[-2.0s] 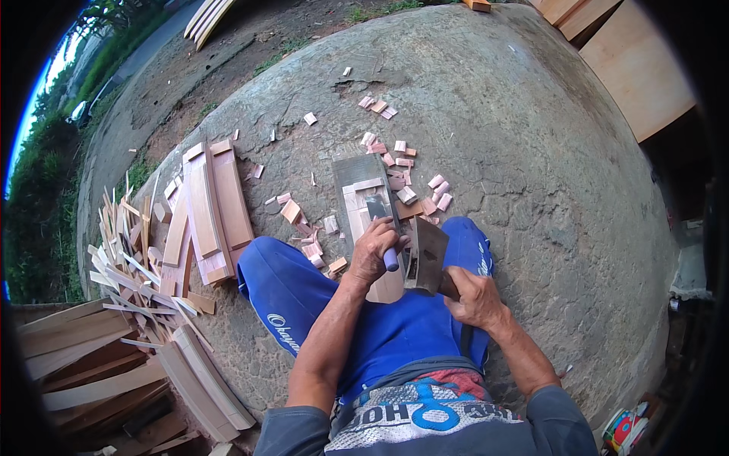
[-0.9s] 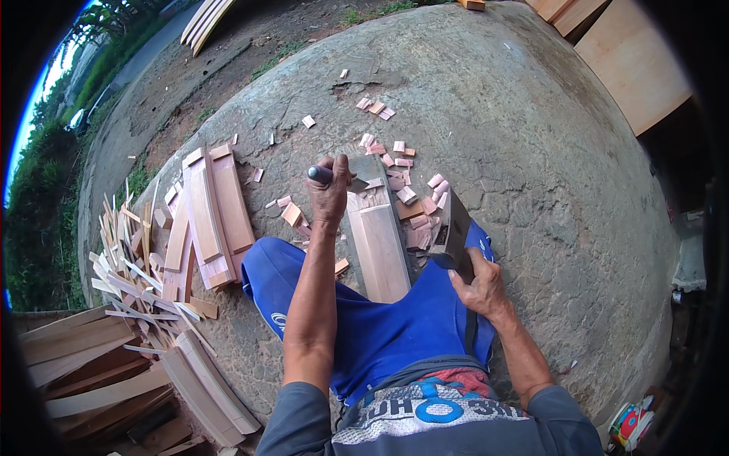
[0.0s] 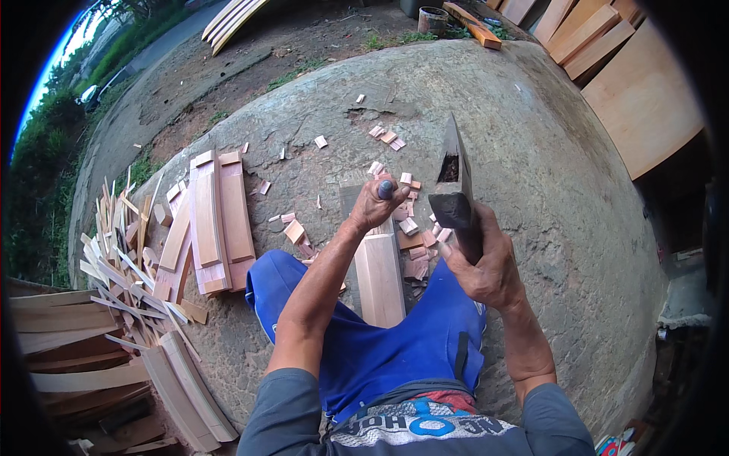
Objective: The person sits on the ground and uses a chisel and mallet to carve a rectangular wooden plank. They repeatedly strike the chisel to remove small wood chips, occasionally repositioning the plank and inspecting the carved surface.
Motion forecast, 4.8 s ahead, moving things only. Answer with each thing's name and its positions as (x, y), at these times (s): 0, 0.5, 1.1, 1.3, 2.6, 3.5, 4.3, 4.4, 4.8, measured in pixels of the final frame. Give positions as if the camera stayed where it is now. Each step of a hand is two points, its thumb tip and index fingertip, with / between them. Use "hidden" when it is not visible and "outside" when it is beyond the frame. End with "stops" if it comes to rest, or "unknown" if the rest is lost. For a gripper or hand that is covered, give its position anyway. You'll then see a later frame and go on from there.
chisel with purple handle: (385, 190) (369, 196) (368, 193) (378, 189) (366, 192) (348, 184) (356, 191) (357, 192) (361, 195)
hatchet with wooden handle: (459, 207) (440, 195) (503, 122) (422, 157) (593, 170) (443, 230) (387, 200) (394, 200) (453, 244)
left hand: (408, 191)/(393, 199) (394, 194)/(377, 205) (390, 187)/(379, 200) (399, 187)/(394, 189) (386, 185)/(378, 196) (369, 174)/(362, 191) (375, 186)/(377, 185) (376, 190)/(375, 193) (378, 180)/(367, 198)
right hand: (448, 247)/(455, 207) (431, 234)/(449, 186) (457, 186)/(491, 118) (435, 199)/(447, 159) (492, 153)/(524, 133) (427, 246)/(434, 225) (411, 221)/(407, 199) (410, 227)/(411, 198) (442, 264)/(448, 243)

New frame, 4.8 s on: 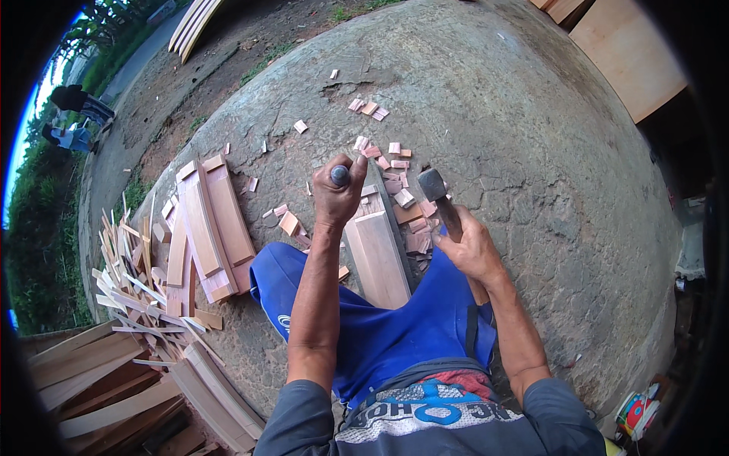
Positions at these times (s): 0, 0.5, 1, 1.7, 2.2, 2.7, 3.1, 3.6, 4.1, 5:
chisel with purple handle: (341, 178) (354, 179) (383, 186) (426, 196) (438, 238) (447, 237) (444, 231) (427, 212) (352, 154) (366, 157)
hatchet with wooden handle: (448, 214) (439, 219) (392, 189) (464, 208) (458, 234) (466, 236) (462, 232) (447, 209) (422, 195) (440, 242)
notched wooden plank: (378, 250) (378, 250) (378, 250) (378, 250) (364, 252) (363, 260) (364, 253) (370, 241) stops
left hand: (356, 158)/(348, 179) (374, 161)/(364, 177) (371, 169)/(367, 170) (415, 187)/(379, 164) (391, 255)/(339, 232) (370, 263)/(329, 247) (382, 264)/(337, 246) (381, 238)/(344, 226) (362, 131)/(353, 130) (394, 144)/(373, 167)
right hand: (438, 237)/(443, 213) (431, 239)/(437, 212) (417, 211)/(412, 189) (457, 224)/(464, 204) (462, 255)/(469, 240) (468, 253)/(476, 244) (464, 250)/(473, 239) (445, 227)/(453, 215) (405, 214)/(413, 187) (426, 263)/(429, 231)

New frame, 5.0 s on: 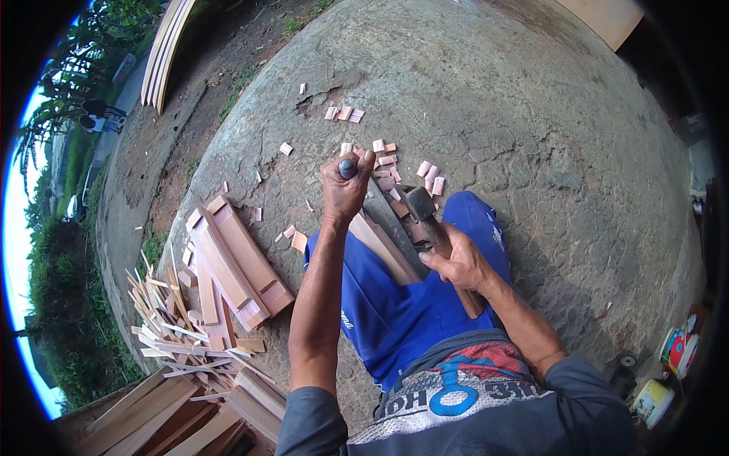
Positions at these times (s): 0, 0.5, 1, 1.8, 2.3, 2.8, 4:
chisel with purple handle: (347, 172) (349, 173) hidden hidden hidden (328, 183) hidden
hatchet with wooden handle: (436, 235) (436, 233) (368, 175) (356, 191) (361, 193) (394, 176) (353, 194)
left hand: (370, 153)/(357, 179) (370, 154)/(358, 180) (368, 166)/(365, 161) (358, 183)/(354, 180) (346, 189)/(343, 178) (349, 172)/(349, 181) (351, 184)/(345, 184)
right hand: (426, 258)/(424, 225) (425, 256)/(425, 228) (388, 200)/(382, 162) (384, 202)/(371, 181) (399, 208)/(387, 187) (406, 202)/(401, 160) (384, 200)/(371, 181)

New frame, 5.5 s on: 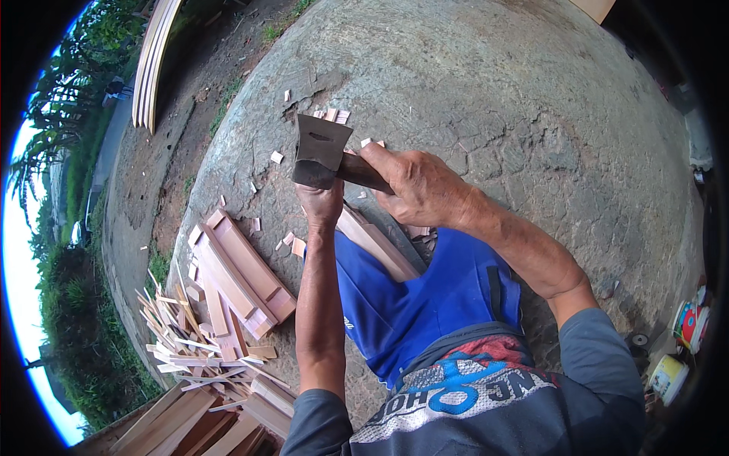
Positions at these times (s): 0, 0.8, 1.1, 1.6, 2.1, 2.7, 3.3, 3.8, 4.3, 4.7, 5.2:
chisel with purple handle: hidden hidden hidden hidden hidden hidden hidden (338, 208) (374, 170) (397, 167) (384, 184)
hatchet with wooden handle: (353, 168) (334, 184) (326, 201) (316, 203) (334, 206) (323, 198) (334, 216) (379, 182) (402, 179) (419, 173) (406, 200)
notched wooden plank: (375, 242) (375, 242) (375, 242) (375, 242) (375, 242) (375, 242) (375, 242) (375, 242) (372, 256) (376, 261) (368, 246)
left hand: (338, 168)/(337, 165) (346, 194)/(341, 185) (344, 194)/(337, 187) (339, 194)/(336, 187) (343, 205)/(337, 198) (355, 198)/(344, 189) (349, 204)/(341, 207) (333, 177)/(337, 195) (371, 238)/(337, 241) (360, 260)/(359, 260) (394, 190)/(378, 178)
right hand: (383, 191)/(375, 164) (364, 201)/(353, 174) (363, 206)/(348, 190) (352, 202)/(345, 190) (369, 208)/(359, 194) (362, 206)/(351, 188) (363, 220)/(354, 205) (385, 207)/(381, 179) (390, 188)/(388, 167) (404, 186)/(402, 170) (389, 208)/(388, 187)

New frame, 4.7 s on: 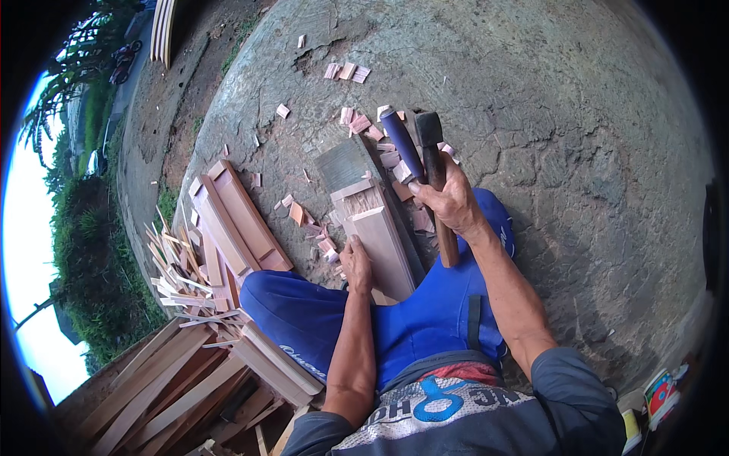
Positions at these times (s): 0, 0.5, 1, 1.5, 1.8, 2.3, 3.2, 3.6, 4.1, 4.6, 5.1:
chisel with purple handle: (410, 160) (385, 184) (417, 189) (425, 181) (421, 181) (408, 165) (410, 180) (403, 182) (405, 183) (407, 174) (406, 175)
hatchet with wooden handle: (435, 173) (409, 207) (517, 241) (520, 239) (491, 224) (515, 227) (506, 209) (515, 206) (520, 213) (499, 223) (475, 201)
left hand: (358, 237)/(358, 234) (395, 196)/(378, 180) (449, 187)/(442, 180) (456, 176)/(446, 174) (449, 172)/(440, 170) (439, 159)/(427, 158) (442, 173)/(432, 169) (435, 174)/(423, 173) (435, 176)/(426, 173) (434, 168)/(424, 164) (432, 165)/(419, 165)
right hand: (413, 186)/(416, 164) (387, 213)/(392, 185) (500, 244)/(511, 223) (503, 243)/(514, 221) (475, 232)/(486, 210) (494, 231)/(511, 203) (486, 218)/(501, 197) (488, 210)/(501, 193) (496, 213)/(510, 194) (474, 230)/(488, 206) (461, 216)/(477, 192)

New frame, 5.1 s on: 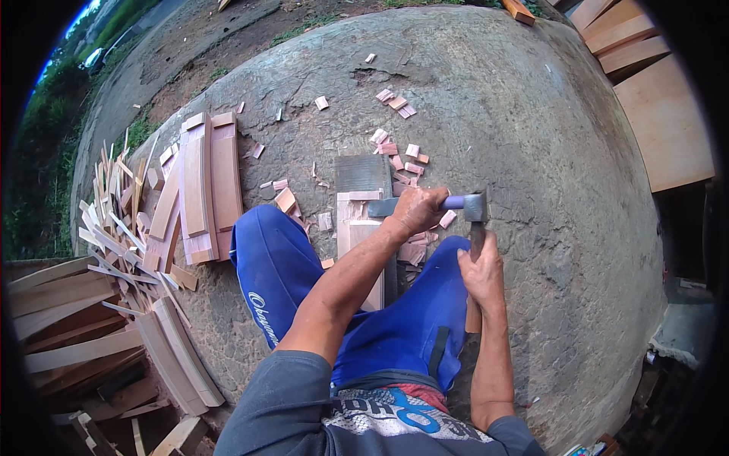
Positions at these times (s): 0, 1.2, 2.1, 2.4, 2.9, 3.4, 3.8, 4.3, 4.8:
chisel with purple handle: (417, 205) (386, 146) (488, 233) (478, 237) (473, 245) (473, 232) stops
hatchet with wooden handle: (477, 242) (466, 209) (498, 255) (489, 254) (484, 264) (483, 254) stops
notched wooden plank: (359, 242) (359, 242) (359, 246) (350, 259) (355, 270) (389, 252) (373, 192) (338, 258) (366, 263)
left hand: (443, 205)/(433, 201) (408, 122)/(403, 140) (368, 255)/(331, 221) (358, 267)/(327, 266) (371, 282)/(342, 284) (403, 255)/(374, 252) (383, 216)/(369, 177) (349, 289)/(348, 290) (384, 281)/(337, 251)
right hand: (464, 250)/(479, 236) (442, 219)/(453, 197) (487, 264)/(501, 259) (478, 270)/(491, 262) (472, 275)/(485, 268) (471, 265)/(484, 258) stops

